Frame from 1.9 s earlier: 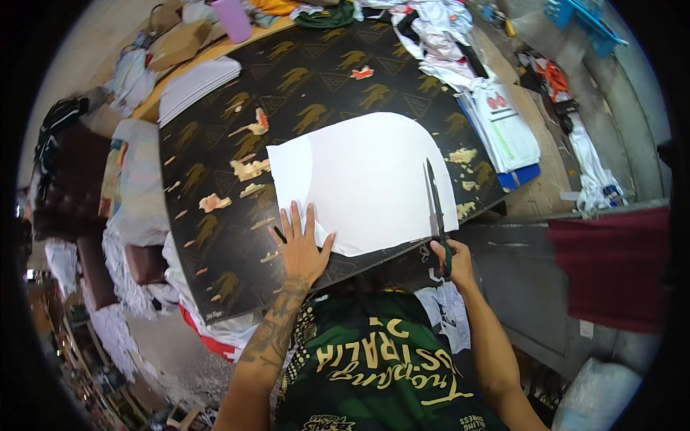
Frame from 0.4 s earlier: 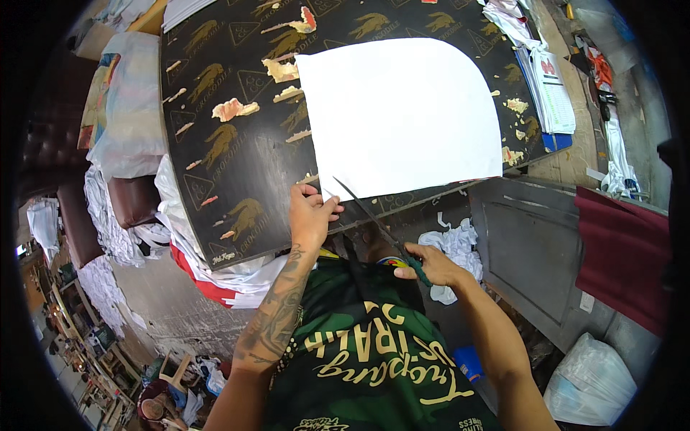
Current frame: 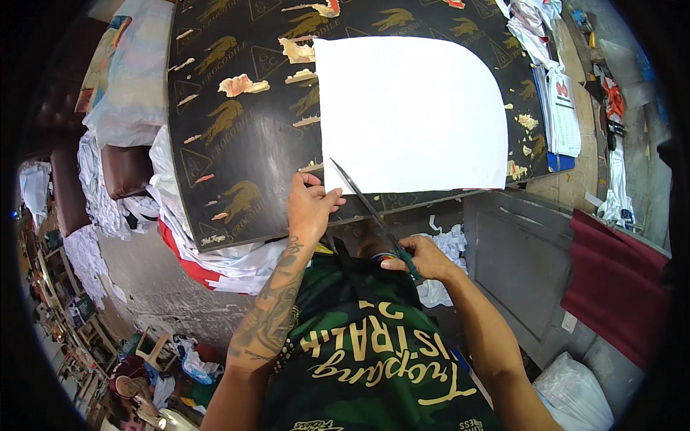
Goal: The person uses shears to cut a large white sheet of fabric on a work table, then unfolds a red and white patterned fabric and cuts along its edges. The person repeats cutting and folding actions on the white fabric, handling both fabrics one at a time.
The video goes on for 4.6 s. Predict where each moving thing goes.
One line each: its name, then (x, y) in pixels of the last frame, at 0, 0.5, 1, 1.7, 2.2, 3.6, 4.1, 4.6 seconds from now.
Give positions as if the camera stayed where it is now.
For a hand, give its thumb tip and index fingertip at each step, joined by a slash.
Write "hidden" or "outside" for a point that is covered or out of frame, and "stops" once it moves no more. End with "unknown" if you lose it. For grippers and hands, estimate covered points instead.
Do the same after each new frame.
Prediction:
green-handled shears: (379, 223) (370, 233) (314, 208) (326, 195) (353, 162) (519, 141) (547, 127) (545, 131)
curved white fabric panel: (410, 116) (405, 109) (403, 117) (403, 115) (409, 106) (426, 98) (408, 65) (387, 105)
left hand: (337, 189)/(318, 181) (292, 146)/(286, 131) (319, 145)/(314, 128) (319, 147)/(314, 129) (318, 150)/(321, 121) (401, 116)/(393, 69) (438, 161)/(433, 151) (332, 125)/(321, 126)
right hand: (381, 266)/(398, 265) (377, 297)/(393, 303) (272, 245)/(275, 258) (279, 235)/(292, 266) (313, 209)/(326, 240) (514, 172)/(522, 176) (509, 152)/(514, 132) (430, 66)/(425, 54)

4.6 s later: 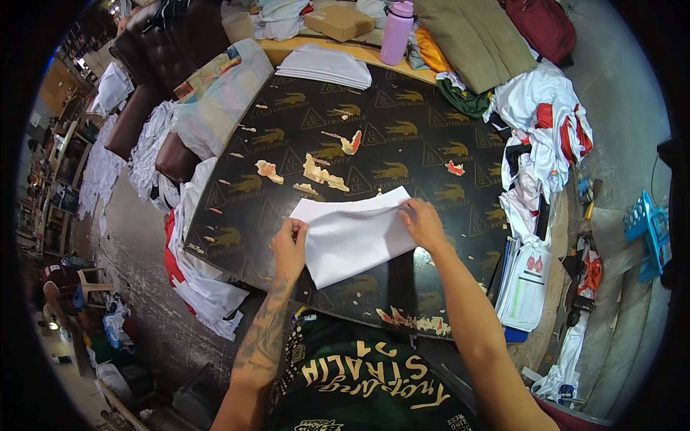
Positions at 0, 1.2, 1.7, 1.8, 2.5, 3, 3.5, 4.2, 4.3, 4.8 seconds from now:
curved white fabric panel: (354, 235) (328, 66) stops
red and white patterned fabric: (555, 119) (555, 119) (561, 129) (561, 130) (371, 257) (337, 126) (313, 235) (323, 214) (330, 205) (334, 204)
left hand: (307, 230)/(302, 227) (292, 107)/(282, 92) (378, 186)/(366, 156) (376, 185)/(366, 155) (332, 216)/(355, 203) (155, 171)/(161, 143) (239, 236)/(215, 222) (297, 100)/(285, 88) (295, 99)/(281, 79) (244, 140)/(235, 122)
right hand: (404, 218)/(406, 207) (406, 114)/(416, 110) (547, 138)/(561, 145) (546, 138)/(557, 143) (457, 248)/(463, 232) (538, 207)/(522, 177) (412, 281)/(420, 257) (438, 229)/(452, 210) (446, 210)/(462, 190) (425, 242)/(445, 220)

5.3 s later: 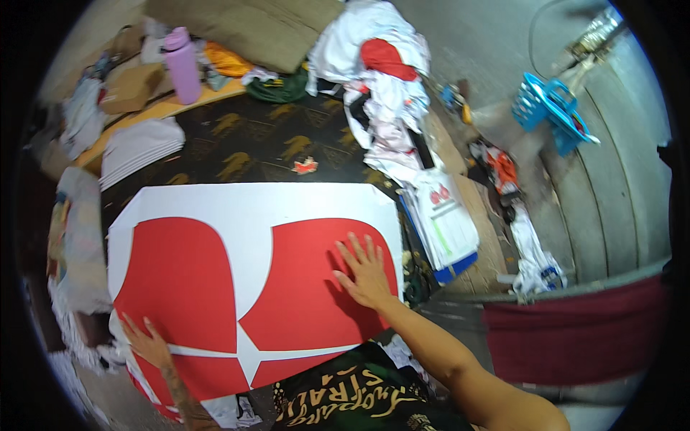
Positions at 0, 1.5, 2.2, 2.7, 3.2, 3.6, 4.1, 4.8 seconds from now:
green-handled shears: (411, 269) (417, 258) (405, 321) (395, 318) (343, 319) (285, 318) (210, 308) (152, 301)
red and white patterned fabric: (253, 291) (231, 288) (267, 296) (268, 297) (242, 298) (228, 294) (225, 281) (206, 279)
left hand: (147, 320)/(124, 315) (373, 345)/(361, 332) (375, 339)/(374, 332) (377, 340)/(377, 332) (383, 341)/(380, 333) (385, 341)/(383, 332) (385, 327)/(390, 322) (253, 335)/(209, 331)
right hand: (336, 275)/(340, 244) (416, 285)/(421, 278) (435, 338)/(432, 322) (424, 335)/(433, 318) (373, 340)/(382, 323) (305, 344)/(329, 324) (221, 333)/(249, 321) (169, 319)/(189, 309)

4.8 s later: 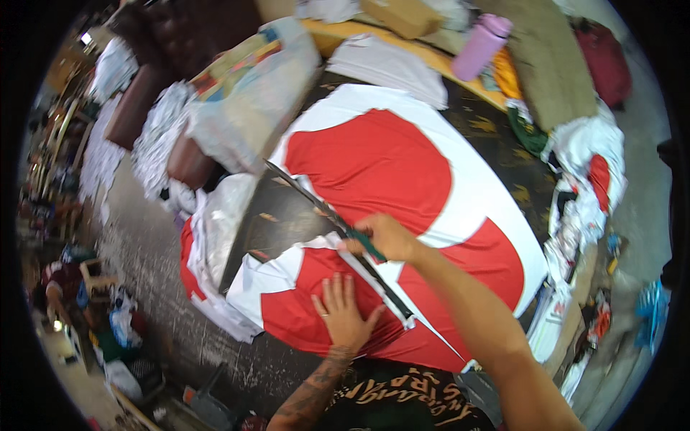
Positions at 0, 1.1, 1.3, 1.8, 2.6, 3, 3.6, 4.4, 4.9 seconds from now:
green-handled shears: (329, 213) (539, 336) stops
red and white patterned fabric: (383, 232) (425, 331) (436, 276) (462, 221) (418, 231) (411, 237) (553, 261) (498, 309) (432, 335)
left hand: (381, 306)/(343, 273) (102, 18)/(129, 2) (346, 46)/(339, 48) (315, 99)/(317, 104) (298, 223)/(280, 186) (301, 263)/(276, 215) (297, 190)/(293, 187) (141, 279)/(144, 225) (71, 120)/(69, 112)
right hand: (340, 246)/(360, 249) (467, 389)/(469, 378) (568, 351)/(573, 338) (501, 340)/(501, 331) (467, 356)/(474, 359) (506, 350)/(514, 349) unknown

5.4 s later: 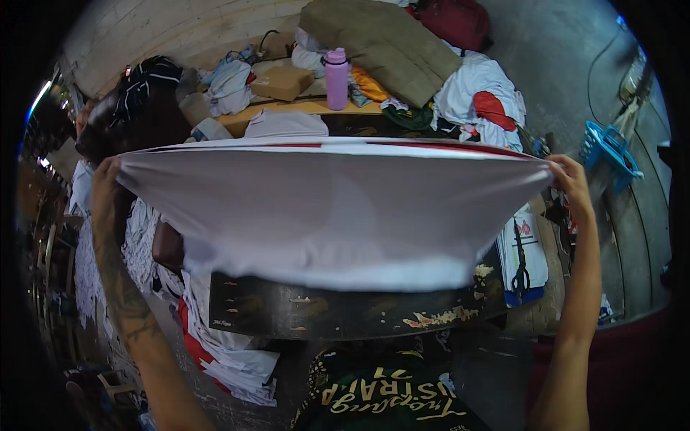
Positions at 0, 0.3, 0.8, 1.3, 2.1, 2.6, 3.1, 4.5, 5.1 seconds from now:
green-handled shears: (521, 262) (521, 262) (521, 262) (521, 262) (521, 262) (519, 263) (522, 297) (469, 319) (472, 302)
red and white patterned fabric: (336, 213) (341, 213) (352, 242) (342, 254) (346, 250) (378, 248) (393, 249) (405, 255) (401, 247)
left hand: (117, 167)/(123, 166) (163, 262)/(170, 261) (215, 291)/(217, 288) (250, 266)/(243, 255) (249, 221)/(238, 199) (436, 266)/(439, 255) (449, 319)/(450, 312) stops
right hand: (551, 163)/(546, 165) (526, 237)/(525, 240) (499, 283)/(496, 288) (432, 283)/(432, 273) (435, 310)/(441, 314) (516, 292)/(524, 281) (506, 330)/(508, 331) (448, 355)/(464, 365) (456, 334)/(469, 347)

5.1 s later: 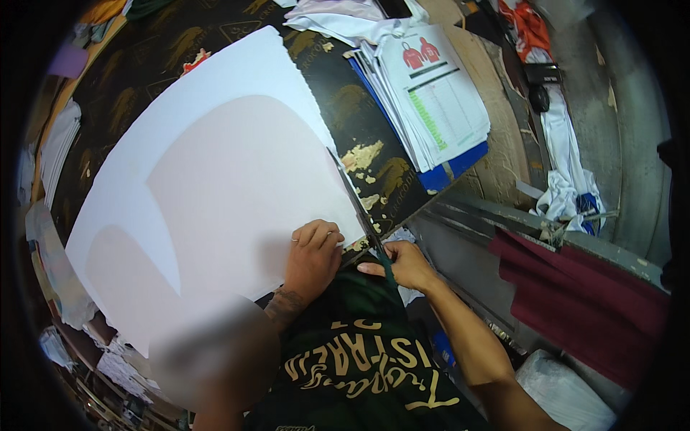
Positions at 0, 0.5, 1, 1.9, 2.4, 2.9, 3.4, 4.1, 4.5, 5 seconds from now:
green-handled shears: (363, 218) (356, 187) (354, 146) (283, 76) (226, 103) (198, 128) (375, 90) (440, 194) (423, 195) (408, 199)
red and white patterned fabric: (216, 189) (209, 188) (192, 188) (190, 206) (186, 218) (179, 219) (173, 226) (198, 219) (219, 224) (230, 227)
left hand: (338, 249)/(340, 240) (343, 248)/(342, 240) (289, 154)/(276, 132) (301, 158)/(284, 136) (305, 152)/(287, 133) (297, 151)/(286, 132) (141, 225)/(133, 220) (354, 248)/(351, 247) (361, 235)/(364, 229) (360, 233)/(361, 229)
right hand: (359, 269)/(389, 271) (358, 238)/(394, 238) (374, 198)/(405, 190) (328, 85)/(343, 56) (266, 94)/(279, 56) (232, 126)/(240, 82) (403, 108)/(436, 117) (481, 205)/(480, 188) (462, 207)/(461, 189) (455, 207)/(454, 182)

